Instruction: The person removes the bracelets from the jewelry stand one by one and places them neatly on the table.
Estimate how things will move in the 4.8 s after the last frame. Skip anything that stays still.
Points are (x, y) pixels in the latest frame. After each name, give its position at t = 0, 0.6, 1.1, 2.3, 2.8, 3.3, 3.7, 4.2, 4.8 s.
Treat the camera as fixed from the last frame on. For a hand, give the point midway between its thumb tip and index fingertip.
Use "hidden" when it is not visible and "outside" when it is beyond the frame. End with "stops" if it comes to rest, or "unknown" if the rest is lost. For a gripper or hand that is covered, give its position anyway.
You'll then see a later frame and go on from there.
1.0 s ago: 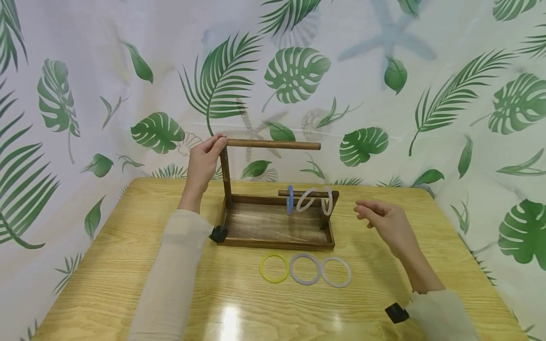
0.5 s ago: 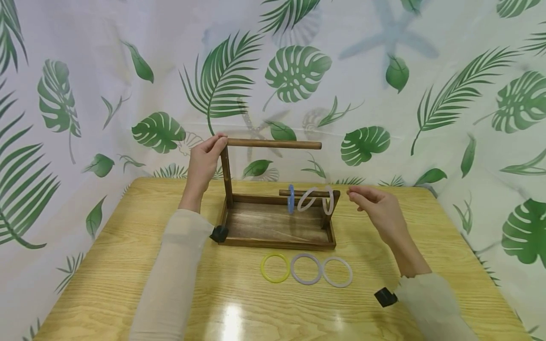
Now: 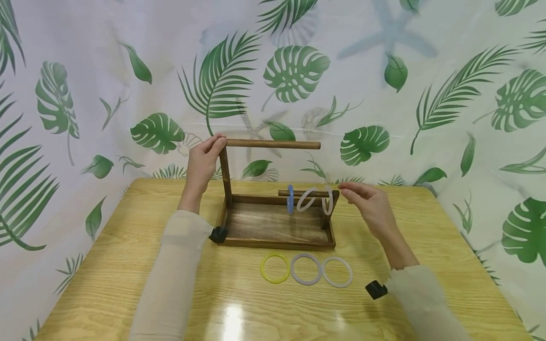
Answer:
left hand: (238, 140) (237, 140) (237, 139) (247, 154) (270, 175) (287, 194) (295, 201) (300, 204) (303, 204)

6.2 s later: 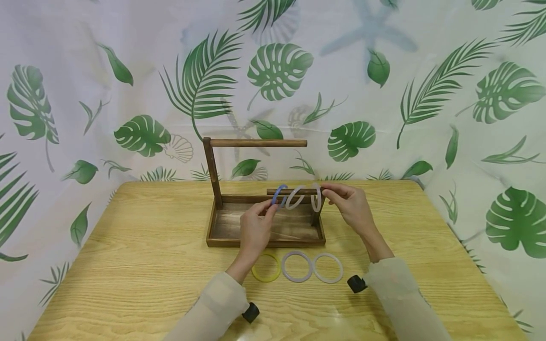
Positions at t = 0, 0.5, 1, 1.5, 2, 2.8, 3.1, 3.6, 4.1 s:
blue bangle: (279, 197) (277, 199) (276, 199) (274, 200) (257, 206) (219, 212) (204, 218) (194, 226) (201, 236)
left hand: (286, 201) (281, 200) (279, 200) (276, 199) (260, 203) (224, 209) (210, 215) (201, 221) (207, 233)

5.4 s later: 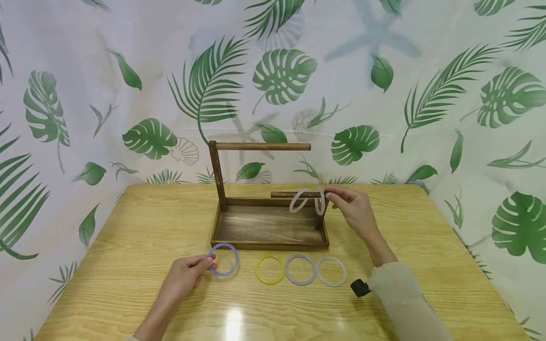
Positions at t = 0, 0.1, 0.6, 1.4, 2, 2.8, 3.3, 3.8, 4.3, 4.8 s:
blue bangle: (224, 260) (224, 261) (229, 265) (236, 266) (238, 267) stops
left hand: (228, 251) (230, 251) (235, 255) (240, 255) (241, 254) (241, 252) (240, 251) (241, 246) (251, 235) (267, 222)

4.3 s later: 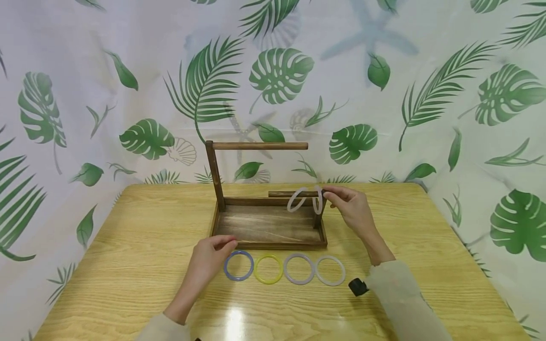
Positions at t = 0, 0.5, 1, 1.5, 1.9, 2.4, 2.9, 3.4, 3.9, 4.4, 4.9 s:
left hand: (249, 235) (265, 221) (279, 210) (285, 207) (289, 205) (297, 203) (305, 201) (312, 201) (311, 200) (307, 200) (304, 200)

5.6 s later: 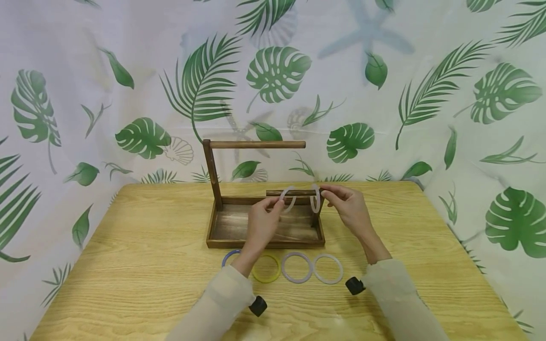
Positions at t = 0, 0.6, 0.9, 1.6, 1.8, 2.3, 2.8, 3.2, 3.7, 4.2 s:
pale pink translucent bangle: (288, 199) (284, 200) (283, 201) (278, 201) (276, 201) (272, 201) (262, 206) (241, 208) (225, 212) (207, 218)
left hand: (292, 197) (286, 198) (284, 198) (280, 198) (278, 198) (276, 198) (264, 201) (244, 201) (229, 205) (211, 210)

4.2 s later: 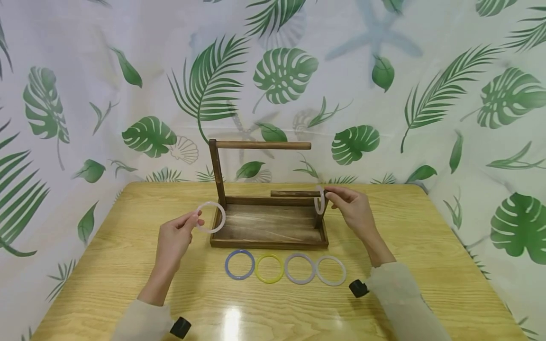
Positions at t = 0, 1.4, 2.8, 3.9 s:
pale pink translucent bangle: (211, 217) (175, 237) (195, 260) (203, 262)
left hand: (215, 210) (181, 228) (201, 248) (209, 248)

